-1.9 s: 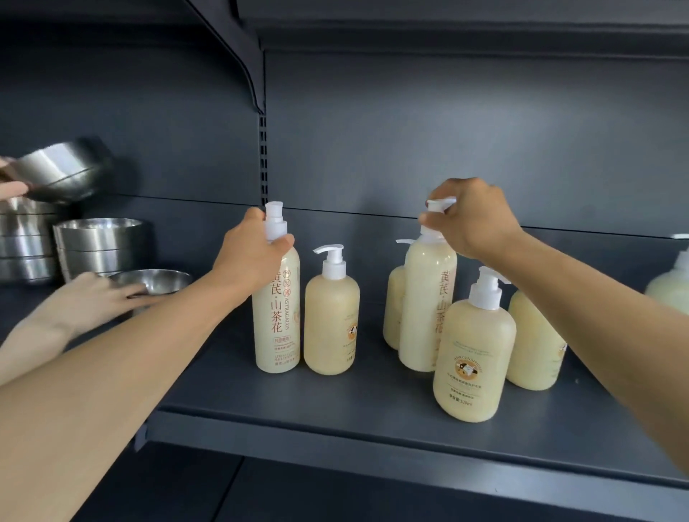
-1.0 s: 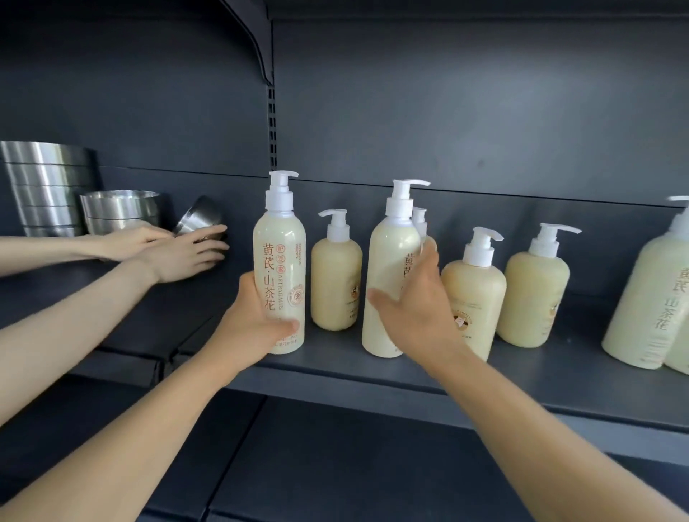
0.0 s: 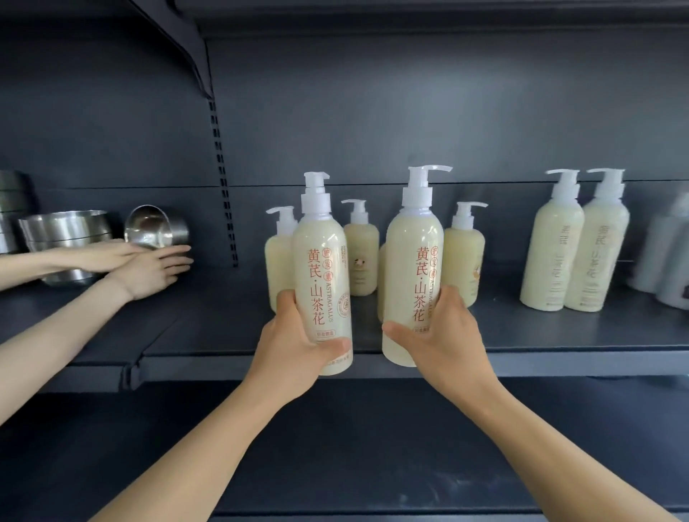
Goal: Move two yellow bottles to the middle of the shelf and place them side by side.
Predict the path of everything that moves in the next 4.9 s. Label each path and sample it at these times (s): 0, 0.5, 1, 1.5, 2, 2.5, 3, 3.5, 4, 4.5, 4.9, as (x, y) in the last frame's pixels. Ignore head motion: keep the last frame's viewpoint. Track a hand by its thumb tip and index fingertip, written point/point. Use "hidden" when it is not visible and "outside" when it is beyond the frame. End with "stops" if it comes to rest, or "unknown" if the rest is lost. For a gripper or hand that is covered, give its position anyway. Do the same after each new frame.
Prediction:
tall pale yellow pump bottle with red lettering: (321, 286) (538, 269) (591, 267) (587, 261) (581, 259) (579, 259) (581, 259) stops
tall pale yellow pump bottle with red lettering: (412, 280) (607, 269) (631, 269) (614, 266) (608, 264) (608, 264) (610, 263) (633, 260) stops
short yellow pump bottle with cow logo: (406, 282) (406, 282) (406, 282) (406, 282) (406, 282) (406, 282) (406, 282) (406, 282) (404, 283) (415, 271) (425, 265)
left hand: (345, 339)/(313, 296) (557, 321)/(513, 279) (604, 315)/(558, 275) (596, 325)/(560, 282) (590, 321)/(555, 280) (585, 320)/(551, 280) (589, 319)/(554, 280) (528, 314)/(508, 273) (421, 315)/(380, 264) (432, 302)/(403, 268) (444, 294)/(408, 264)
right hand: (381, 321)/(421, 298) (585, 305)/(624, 287) (616, 301)/(651, 285) (625, 322)/(626, 286) (615, 317)/(617, 278) (610, 318)/(610, 277) (614, 316)/(622, 279) (617, 295)/(616, 264) (467, 286)/(490, 237) (455, 291)/(482, 262) (457, 287)/(482, 259)

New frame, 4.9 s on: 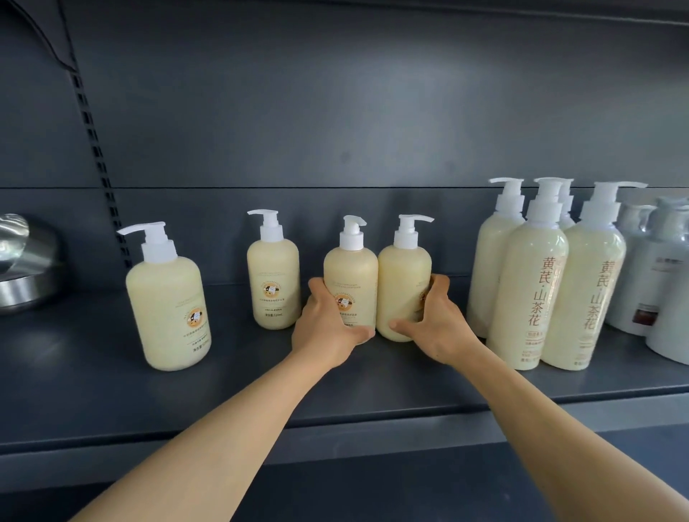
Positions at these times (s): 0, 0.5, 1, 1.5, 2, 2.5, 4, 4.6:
short yellow pump bottle with cow logo: (351, 293) (353, 291) (352, 291) (353, 276) stops
short yellow pump bottle with cow logo: (404, 291) (404, 289) (403, 288) (398, 271) stops
short yellow pump bottle with cow logo: (169, 311) (169, 311) (169, 311) (169, 311) (176, 312) (225, 333) (352, 319) (354, 318)
short yellow pump bottle with cow logo: (273, 282) (273, 282) (273, 282) (273, 282) (277, 282) (319, 314) (414, 317) (417, 318)
left hand: (374, 328)/(333, 291) (372, 330)/(333, 288) (366, 330)/(330, 292) (260, 264)/(247, 216) (180, 239)/(165, 238) (233, 252)/(226, 247) (367, 373)/(340, 322) (378, 374)/(343, 290)
right hand: (390, 319)/(420, 282) (396, 321)/(419, 281) (388, 323)/(419, 289) (312, 242)/(314, 201) (266, 213)/(268, 215) (322, 225)/(321, 235) (416, 372)/(428, 319) (416, 384)/(436, 283)

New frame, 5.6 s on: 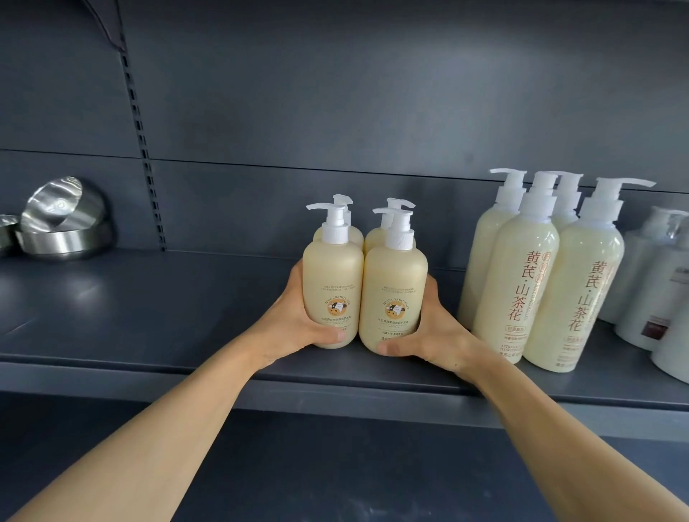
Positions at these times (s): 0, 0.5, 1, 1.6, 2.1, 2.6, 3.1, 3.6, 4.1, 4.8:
tall pale yellow pump bottle with red lettering: (576, 288) (576, 288) (576, 288) (576, 288) (560, 287) (555, 287) (560, 288) (562, 286) (565, 286) (569, 289)
left hand: (343, 338)/(328, 261) (344, 334)/(325, 278) (347, 330)/(325, 277) (429, 355)/(419, 297) (525, 346)/(486, 285) (516, 340)/(481, 290) (527, 345)/(480, 269) (518, 342)/(490, 275) (517, 343)/(486, 277) (540, 369)/(509, 307)
right hand: (376, 353)/(402, 266) (380, 346)/(403, 297) (375, 346)/(404, 298) (512, 365)/(519, 336) (566, 374)/(580, 307) (559, 358)/(562, 310) (553, 375)/(575, 281) (542, 365)/(557, 281) (542, 364)/(556, 283) (610, 392)/(611, 340)

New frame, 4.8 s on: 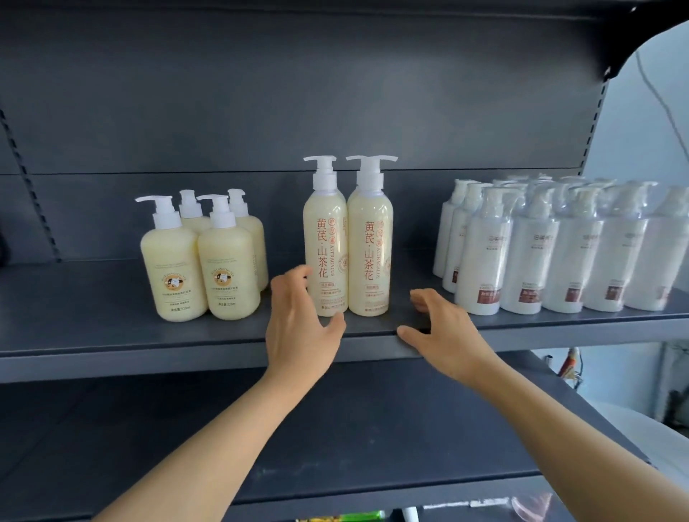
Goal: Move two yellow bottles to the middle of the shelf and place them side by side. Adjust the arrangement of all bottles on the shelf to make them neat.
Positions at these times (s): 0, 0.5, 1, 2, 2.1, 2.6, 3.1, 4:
left hand: (340, 312)/(310, 266) (488, 302)/(449, 257) (529, 302)/(459, 248) (532, 306)/(462, 253) (527, 304)/(460, 254) (589, 329)/(598, 271) (596, 316)/(627, 264) (598, 314)/(626, 265)
right hand: (398, 324)/(410, 286) (559, 306)/(574, 272) (588, 309)/(593, 265) (576, 298)/(591, 262) (582, 304)/(592, 264) (665, 307)/(688, 270) (662, 303)/(670, 264) (649, 302)/(660, 268)

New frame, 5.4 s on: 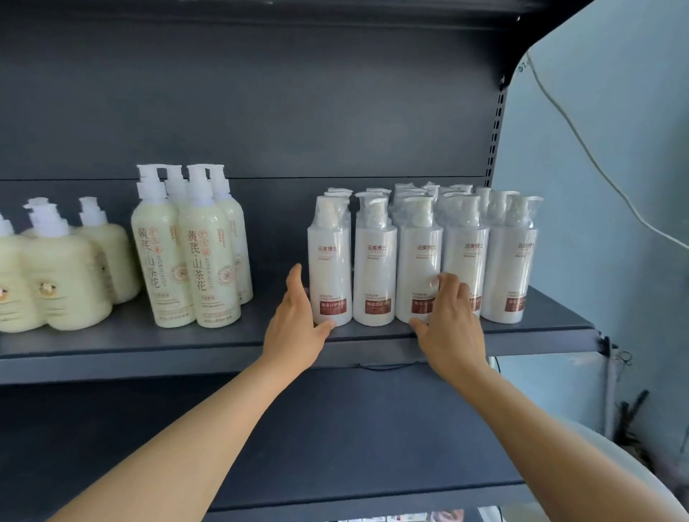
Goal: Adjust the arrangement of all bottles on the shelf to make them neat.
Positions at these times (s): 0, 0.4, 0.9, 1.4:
left hand: (333, 318)/(298, 258) (335, 317)/(313, 272) stops
right hand: (414, 317)/(434, 281) (425, 319)/(436, 285) (380, 304)/(395, 272) (375, 313)/(391, 275)

